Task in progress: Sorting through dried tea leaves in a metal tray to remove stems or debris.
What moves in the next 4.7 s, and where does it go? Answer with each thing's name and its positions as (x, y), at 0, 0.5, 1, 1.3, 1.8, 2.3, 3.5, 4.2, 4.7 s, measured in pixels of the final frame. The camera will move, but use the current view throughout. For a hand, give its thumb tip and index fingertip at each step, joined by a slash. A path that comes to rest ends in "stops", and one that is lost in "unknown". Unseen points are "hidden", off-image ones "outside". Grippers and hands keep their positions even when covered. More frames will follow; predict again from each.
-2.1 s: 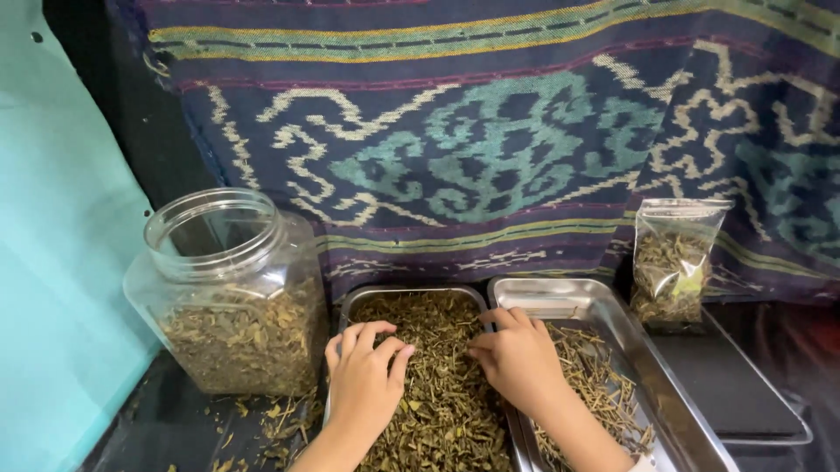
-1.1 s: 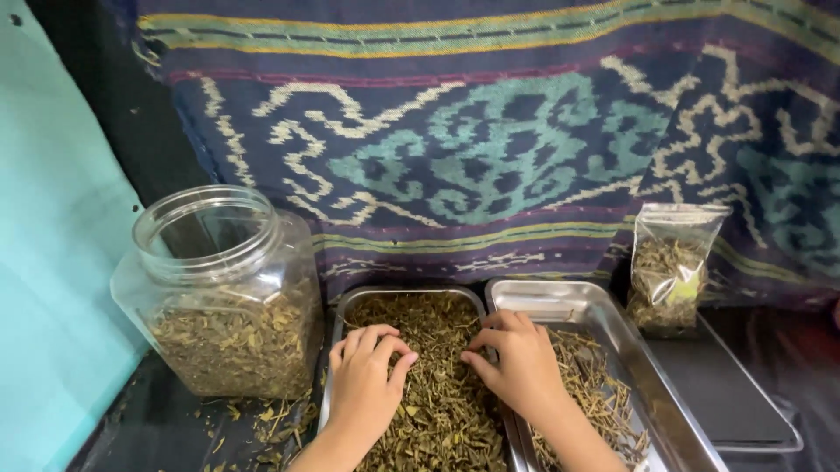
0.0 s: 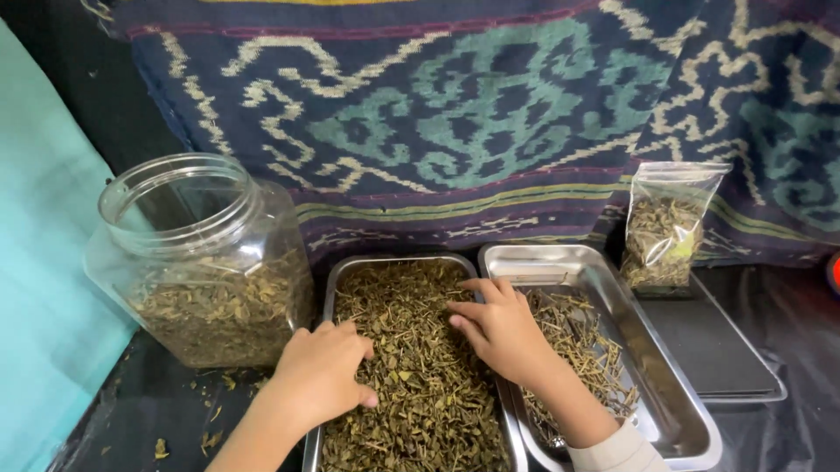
left hand: (379, 401)/(371, 353) (379, 354)/(384, 343) (385, 331)/(385, 335) (390, 334)/(394, 336) (411, 331)/(416, 338) (438, 326)/(446, 305) (369, 355)/(352, 341) (362, 341)/(359, 352) (377, 354)/(369, 348)
right hand: (453, 324)/(448, 304) (447, 340)/(447, 330) (448, 335)/(446, 330) (450, 339)/(455, 339) (461, 323)/(470, 329) (449, 321)/(449, 326) (446, 359)/(460, 357) (452, 351)/(457, 354) (447, 358)/(457, 360)

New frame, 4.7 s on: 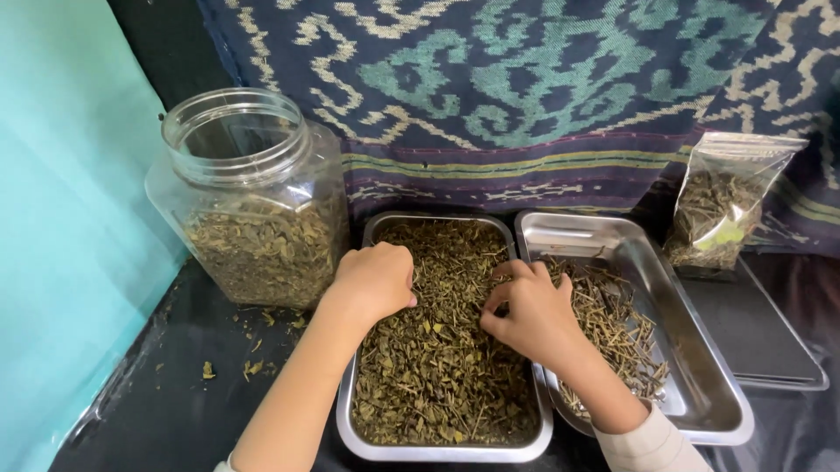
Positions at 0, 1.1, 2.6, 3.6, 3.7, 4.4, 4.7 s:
small dried tea sprig: hidden hidden hidden (502, 276) (503, 274) (499, 269) (502, 255)
left hand: (413, 304)/(404, 298) (412, 289)/(405, 300) (485, 301)/(479, 302) (496, 280)/(495, 278) (498, 280)/(497, 278) (495, 278)/(495, 280) (448, 206)/(416, 156)
right hand: (482, 314)/(491, 318) (535, 303)/(533, 294) (506, 310)/(506, 308) (504, 284)/(501, 282) (505, 284)/(501, 281) (495, 281)/(503, 261) (496, 276)/(501, 264)

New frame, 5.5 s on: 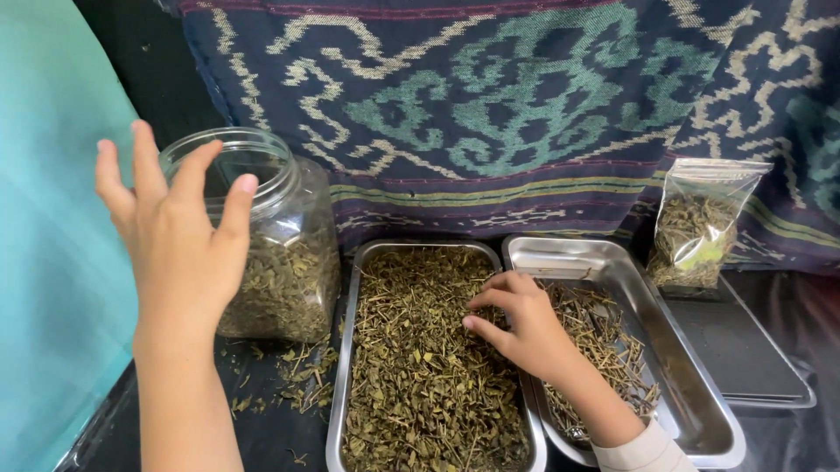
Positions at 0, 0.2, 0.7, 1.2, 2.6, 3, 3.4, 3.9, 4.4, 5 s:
pale tea stem: hidden hidden hidden hidden (456, 308) (515, 291) hidden hidden hidden hidden
left hand: (245, 180)/(220, 151) (273, 190)/(250, 163) (387, 308)/(394, 301) (362, 308)/(371, 296) (438, 308)/(443, 308) (415, 315)/(411, 292) (411, 313)/(398, 290) (399, 279)/(372, 262) (406, 287)/(381, 267) (430, 310)/(413, 282)
right hand: (465, 324)/(465, 308) (456, 340)/(448, 311) (461, 340)/(466, 333) (463, 337)/(465, 328) (476, 313)/(474, 306) (546, 302)/(541, 300) (592, 322)/(595, 317) (528, 331)/(529, 322) (529, 348)/(534, 346) (528, 350)/(534, 354)

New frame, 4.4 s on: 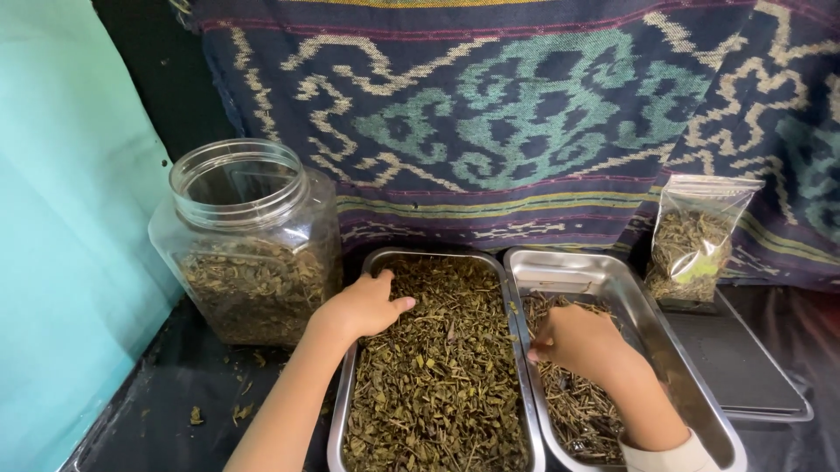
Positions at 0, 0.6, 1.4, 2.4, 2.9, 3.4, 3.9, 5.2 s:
left hand: (409, 295)/(384, 275) (432, 317)/(416, 290) (464, 319)/(463, 323) (438, 310)/(419, 318) (429, 304)/(430, 305) (495, 300)/(500, 304) (437, 299)/(439, 300) (445, 303)/(444, 296)
right hand: (529, 356)/(534, 355) (528, 358)/(534, 362) (491, 331)/(485, 309) (556, 343)/(556, 336) (528, 345)/(529, 318) (488, 320)/(485, 306) (527, 326)/(530, 325) (547, 324)/(555, 332)

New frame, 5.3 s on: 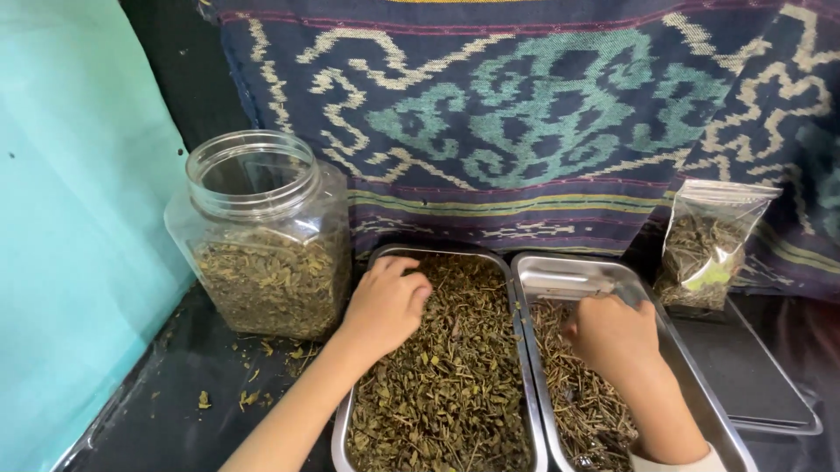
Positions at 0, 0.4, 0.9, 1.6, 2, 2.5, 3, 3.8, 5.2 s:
left hand: (423, 295)/(429, 293) (383, 334)/(374, 326) (395, 311)/(395, 305) (472, 318)/(473, 314) (472, 315)/(472, 309) (387, 303)/(393, 300) (386, 306)/(385, 293) (399, 304)/(400, 318) (406, 299)/(404, 304)
right hand: (570, 333)/(581, 349) (546, 345)/(539, 345) (517, 339)/(514, 339) (487, 322)/(484, 313) (481, 322)/(478, 310) (567, 329)/(570, 324) (536, 346)/(533, 340) stops

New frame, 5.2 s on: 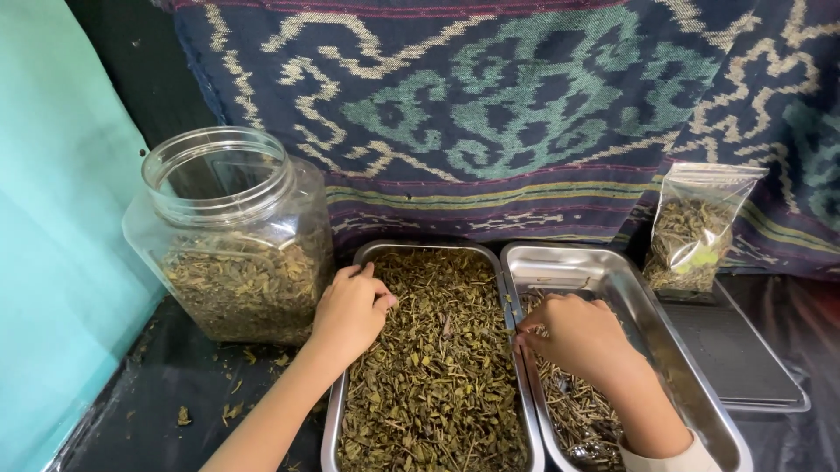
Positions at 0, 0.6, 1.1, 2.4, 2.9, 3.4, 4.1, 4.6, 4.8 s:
small dried tea leaf: hidden (462, 317) (438, 299) hidden hidden hidden hidden hidden hidden
left hand: (391, 297)/(390, 302) (455, 309)/(459, 305) (434, 292)/(439, 295) (443, 320)/(439, 320) (462, 329)/(460, 328) (437, 306)/(437, 304) (408, 315)/(405, 317) (459, 332)/(451, 327) (445, 311)/(440, 305)
right hand: (522, 338)/(522, 336) (457, 338)/(456, 315) (480, 330)/(479, 327) (484, 324)/(481, 300) (469, 328)/(463, 318) (488, 316)/(482, 312) (525, 325)/(528, 326) (469, 322)/(472, 319) (491, 307)/(498, 306)

